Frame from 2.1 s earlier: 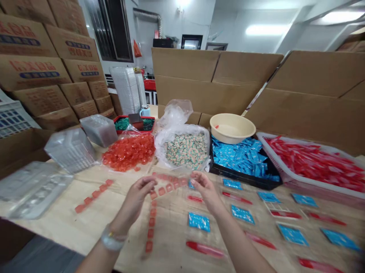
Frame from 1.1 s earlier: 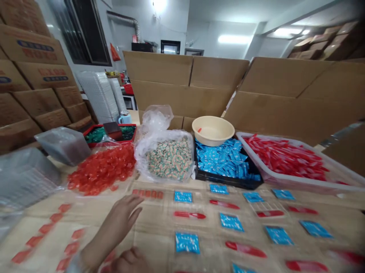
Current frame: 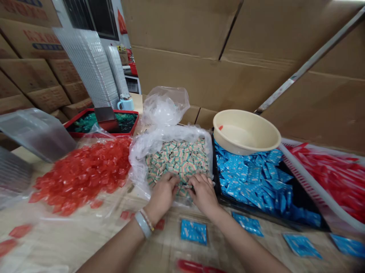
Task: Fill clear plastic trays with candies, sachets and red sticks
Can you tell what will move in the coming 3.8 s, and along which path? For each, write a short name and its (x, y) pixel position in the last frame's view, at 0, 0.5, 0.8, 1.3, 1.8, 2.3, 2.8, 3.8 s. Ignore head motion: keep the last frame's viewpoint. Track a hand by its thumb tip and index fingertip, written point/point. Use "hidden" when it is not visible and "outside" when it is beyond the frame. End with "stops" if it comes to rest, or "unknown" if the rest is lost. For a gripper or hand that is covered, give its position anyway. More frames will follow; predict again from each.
left hand: (178, 186)/(181, 185) (185, 186)/(191, 181) (183, 191)/(185, 192) (186, 193)/(188, 193) (183, 197)/(186, 194) (183, 196)/(188, 198) (185, 195)/(186, 199) (170, 200)/(174, 203)
right hand: (190, 188)/(188, 184) (192, 189)/(188, 188) (195, 190)/(190, 191) (194, 190)/(186, 183) (194, 196)/(190, 195) (191, 195)/(187, 192) (192, 196)/(188, 192) (196, 198)/(190, 197)

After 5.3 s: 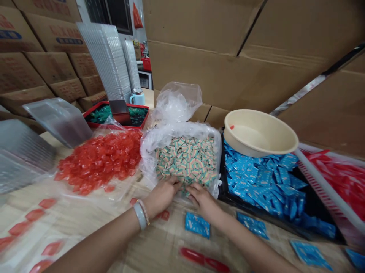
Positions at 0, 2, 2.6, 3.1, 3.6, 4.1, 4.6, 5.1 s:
small stack of beige-green sachets: hidden hidden hidden (191, 185) (225, 227) (224, 230) (222, 233) (222, 233)
small stack of beige-green sachets: hidden hidden hidden (175, 178) (216, 243) (217, 241) outside outside
left hand: (179, 189)/(183, 189) (172, 178)/(178, 172) (176, 180)/(181, 176) (175, 178)/(181, 173) (214, 243)/(215, 236) (215, 238)/(214, 232) outside outside
right hand: (190, 196)/(183, 191) (186, 171)/(179, 172) (191, 183)/(185, 180) (192, 182)/(189, 182) (231, 233)/(225, 233) (229, 232)/(223, 236) outside outside

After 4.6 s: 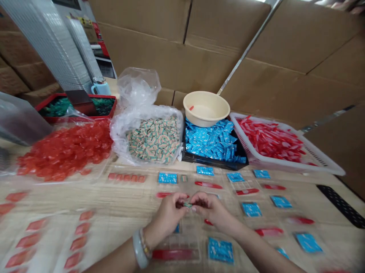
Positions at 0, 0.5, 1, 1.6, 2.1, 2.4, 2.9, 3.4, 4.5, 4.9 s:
small stack of beige-green sachets: (187, 205) (190, 225) (189, 226) (186, 224) (181, 226) hidden hidden hidden hidden hidden
left hand: (188, 208)/(190, 198) (182, 237)/(192, 227) (183, 234)/(190, 229) (183, 238)/(191, 234) (153, 125)/(165, 128) (143, 168)/(147, 158) (148, 140)/(149, 143) (143, 163)/(145, 159) unknown
right hand: (191, 207)/(190, 205) (194, 222)/(191, 222) (196, 223)/(191, 226) (196, 223)/(191, 227) (155, 129)/(152, 123) (157, 165)/(154, 165) (159, 148)/(157, 148) (159, 158)/(156, 158) (162, 165)/(162, 169) (158, 166)/(158, 166)

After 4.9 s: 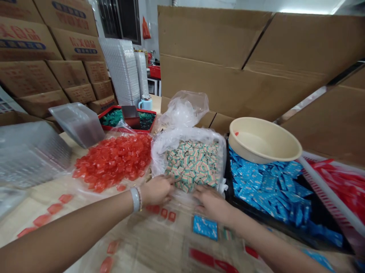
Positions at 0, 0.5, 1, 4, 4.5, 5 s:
open plastic bag of beige-green sachets: (191, 163) (191, 163) (191, 164) (192, 152) (191, 153) (191, 157)
left hand: (171, 197)/(171, 197) (172, 191)/(177, 192) (184, 174)/(185, 172) unknown
right hand: (197, 205)/(195, 203) (196, 197)/(191, 197) (204, 171)/(199, 166) (207, 137)/(207, 128) (202, 193)/(198, 196) (202, 196)/(199, 199)

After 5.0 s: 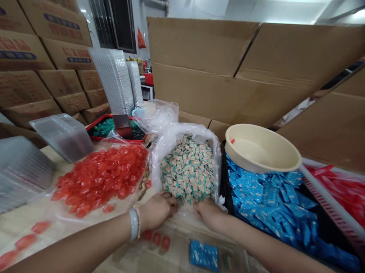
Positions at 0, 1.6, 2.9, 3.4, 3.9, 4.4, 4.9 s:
small bunch of beige-green sachets: hidden hidden hidden (184, 201) (184, 202) (183, 207) (187, 208)
right hand: (201, 214)/(197, 217) (186, 200)/(181, 198) (183, 203)/(178, 205) (189, 198)/(185, 200) (191, 209)/(183, 209) (189, 210)/(183, 213) (190, 212)/(183, 207)

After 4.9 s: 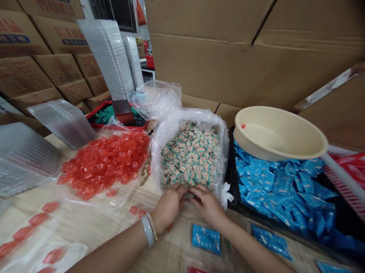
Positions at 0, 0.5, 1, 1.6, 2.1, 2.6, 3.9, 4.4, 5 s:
small bunch of beige-green sachets: (189, 195) (191, 186) (191, 186) (194, 185) (193, 187) (193, 190) hidden hidden hidden
left hand: (184, 196)/(190, 198) (185, 191)/(190, 191) (186, 193)/(189, 192) (190, 191)/(196, 184) (190, 191)/(196, 192) (188, 189)/(190, 192) (180, 187)/(183, 185) (183, 187)/(187, 189) (184, 190)/(187, 188)
right hand: (192, 198)/(186, 193) (200, 187)/(190, 188) (198, 188)/(192, 188) (200, 190)/(191, 183) (199, 190)/(192, 188) (199, 200)/(194, 200) stops

